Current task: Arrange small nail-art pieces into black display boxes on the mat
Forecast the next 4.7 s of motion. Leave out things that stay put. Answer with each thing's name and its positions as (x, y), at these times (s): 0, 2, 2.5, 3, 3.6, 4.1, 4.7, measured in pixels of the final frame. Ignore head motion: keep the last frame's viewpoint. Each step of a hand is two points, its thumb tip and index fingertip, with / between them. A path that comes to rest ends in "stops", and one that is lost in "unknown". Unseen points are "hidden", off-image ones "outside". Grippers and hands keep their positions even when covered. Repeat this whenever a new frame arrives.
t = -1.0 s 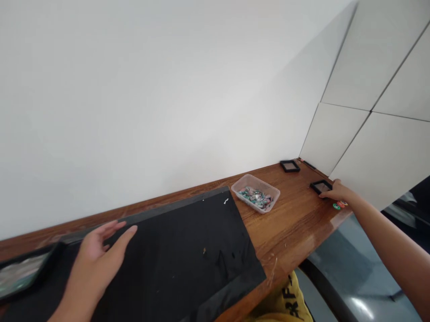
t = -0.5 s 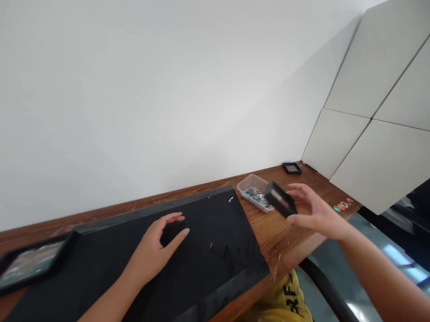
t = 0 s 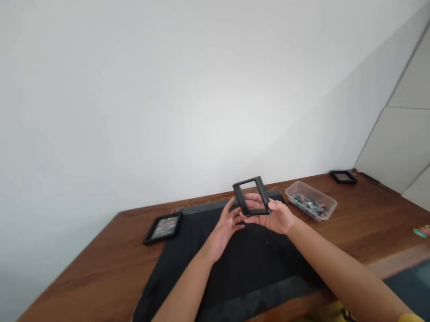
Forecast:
black hinged display box: (251, 197) (234, 215) (234, 214) (242, 223) (247, 227) (248, 231) (251, 221)
left hand: (231, 217)/(234, 199) (241, 227)/(235, 209) (241, 226)/(225, 202) (247, 238)/(230, 207) (252, 249)/(242, 215) (254, 247)/(238, 219) (247, 226)/(236, 234)

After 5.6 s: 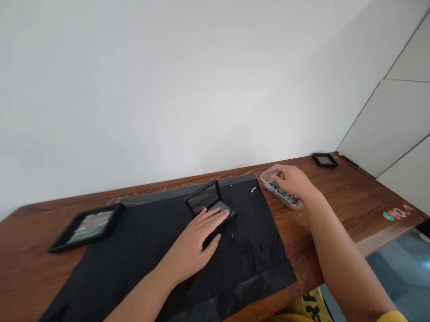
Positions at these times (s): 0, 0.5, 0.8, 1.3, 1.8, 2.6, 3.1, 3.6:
black hinged display box: (211, 207) (206, 216) stops
small teal nail-art piece: hidden hidden (274, 176) (221, 218) (218, 231) (216, 224) (212, 224) (213, 220)
left hand: (216, 232)/(229, 212) (220, 230)/(227, 216) (213, 229)/(219, 217) (213, 230)/(218, 218) (217, 229)/(219, 223) (211, 222)/(210, 227) (209, 220)/(211, 222) (212, 223)/(213, 224)
right hand: (272, 175)/(267, 171) (272, 185)/(268, 185) (274, 175)/(273, 178) (225, 222)/(221, 225) (215, 233)/(216, 235) (210, 226)/(218, 219) (210, 225)/(213, 227) (211, 227)/(209, 226)

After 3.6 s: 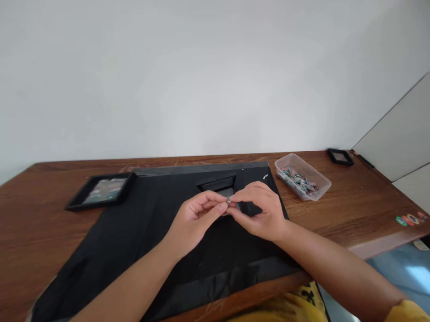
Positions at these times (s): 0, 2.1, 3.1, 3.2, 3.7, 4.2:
small pinkish nail-art piece: hidden hidden (292, 167) (289, 164) (238, 207) (227, 214)
left hand: (231, 204)/(228, 206) (172, 173)/(171, 184) unknown
right hand: (229, 207)/(227, 207) (286, 172)/(282, 167) (292, 166)/(292, 169) (290, 163)/(290, 166) (236, 203)/(238, 210) (223, 218)/(226, 219)

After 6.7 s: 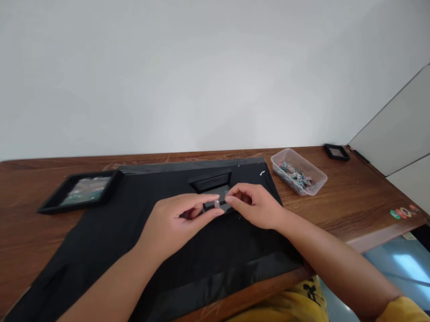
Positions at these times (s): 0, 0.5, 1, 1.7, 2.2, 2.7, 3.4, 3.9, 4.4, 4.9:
small teal nail-art piece: (227, 194) (227, 194) (223, 194) (211, 197) stops
small pinkish nail-art piece: (216, 204) (208, 199) (207, 198) (207, 198) stops
small shiny nail-art piece: hidden hidden hidden hidden hidden hidden hidden (288, 147) (249, 167) (224, 194)
left hand: (219, 206)/(218, 201) (209, 201)/(206, 198) (207, 202)/(205, 199) (208, 199)/(203, 199) (208, 197)/(203, 198) (207, 197)/(202, 197) (206, 199)/(202, 195) (207, 199)/(202, 196) (207, 197)/(202, 194) (208, 199)/(197, 207)
right hand: (222, 201)/(224, 204) (231, 201)/(227, 197) (226, 199)/(221, 195) (216, 202)/(209, 194) (239, 183)/(242, 185) (282, 171)/(282, 165) (284, 169)/(281, 170) (291, 151)/(291, 154) (255, 168)/(254, 171) (228, 199)/(230, 201)

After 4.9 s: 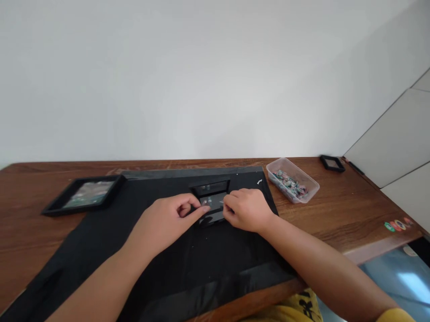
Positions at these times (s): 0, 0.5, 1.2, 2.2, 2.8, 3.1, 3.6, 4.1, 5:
small shiny nail-art piece: (221, 202) (221, 201) (220, 204) (217, 206) (220, 207) (219, 210) (221, 208) (217, 211) (217, 201)
left hand: (206, 207)/(194, 214) (211, 219)/(175, 225) (208, 211)/(177, 223) (211, 205)/(214, 209) (220, 217)/(225, 200) (216, 211)/(225, 203) (217, 212)/(228, 204) (221, 210)/(224, 206) (220, 202)/(218, 195)
right hand: (225, 207)/(227, 209) (222, 202)/(227, 203) (220, 203)/(221, 203) (214, 211)/(222, 213) (214, 221)/(223, 220) (216, 221)/(220, 218) (212, 225)/(222, 216) (216, 220)/(219, 218) (229, 201)/(232, 202)

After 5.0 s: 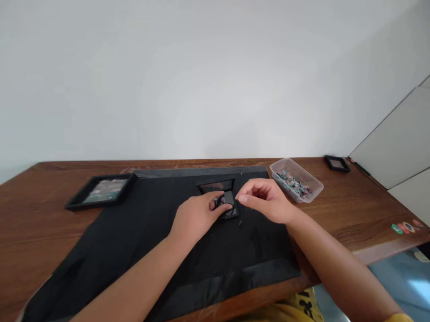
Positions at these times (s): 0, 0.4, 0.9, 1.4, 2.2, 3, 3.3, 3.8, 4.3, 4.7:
small pale nail-art piece: hidden hidden hidden hidden hidden hidden hidden hidden (288, 159) (234, 199)
left hand: (226, 201)/(224, 194) (220, 202)/(219, 198) (219, 207)/(219, 212) (219, 200)/(221, 206) (198, 193)/(197, 204) (208, 188)/(207, 180) (210, 189)/(209, 186) (209, 188)/(208, 188) (202, 185)/(196, 180) (233, 206)/(233, 199)
right hand: (235, 198)/(238, 200) (290, 157)/(289, 161) (262, 173)/(263, 178) (228, 200)/(224, 202) (230, 199)/(224, 200) (224, 203)/(221, 203) (280, 167)/(277, 168) (285, 180)/(283, 181) (287, 158)/(287, 159) (232, 198)/(242, 193)

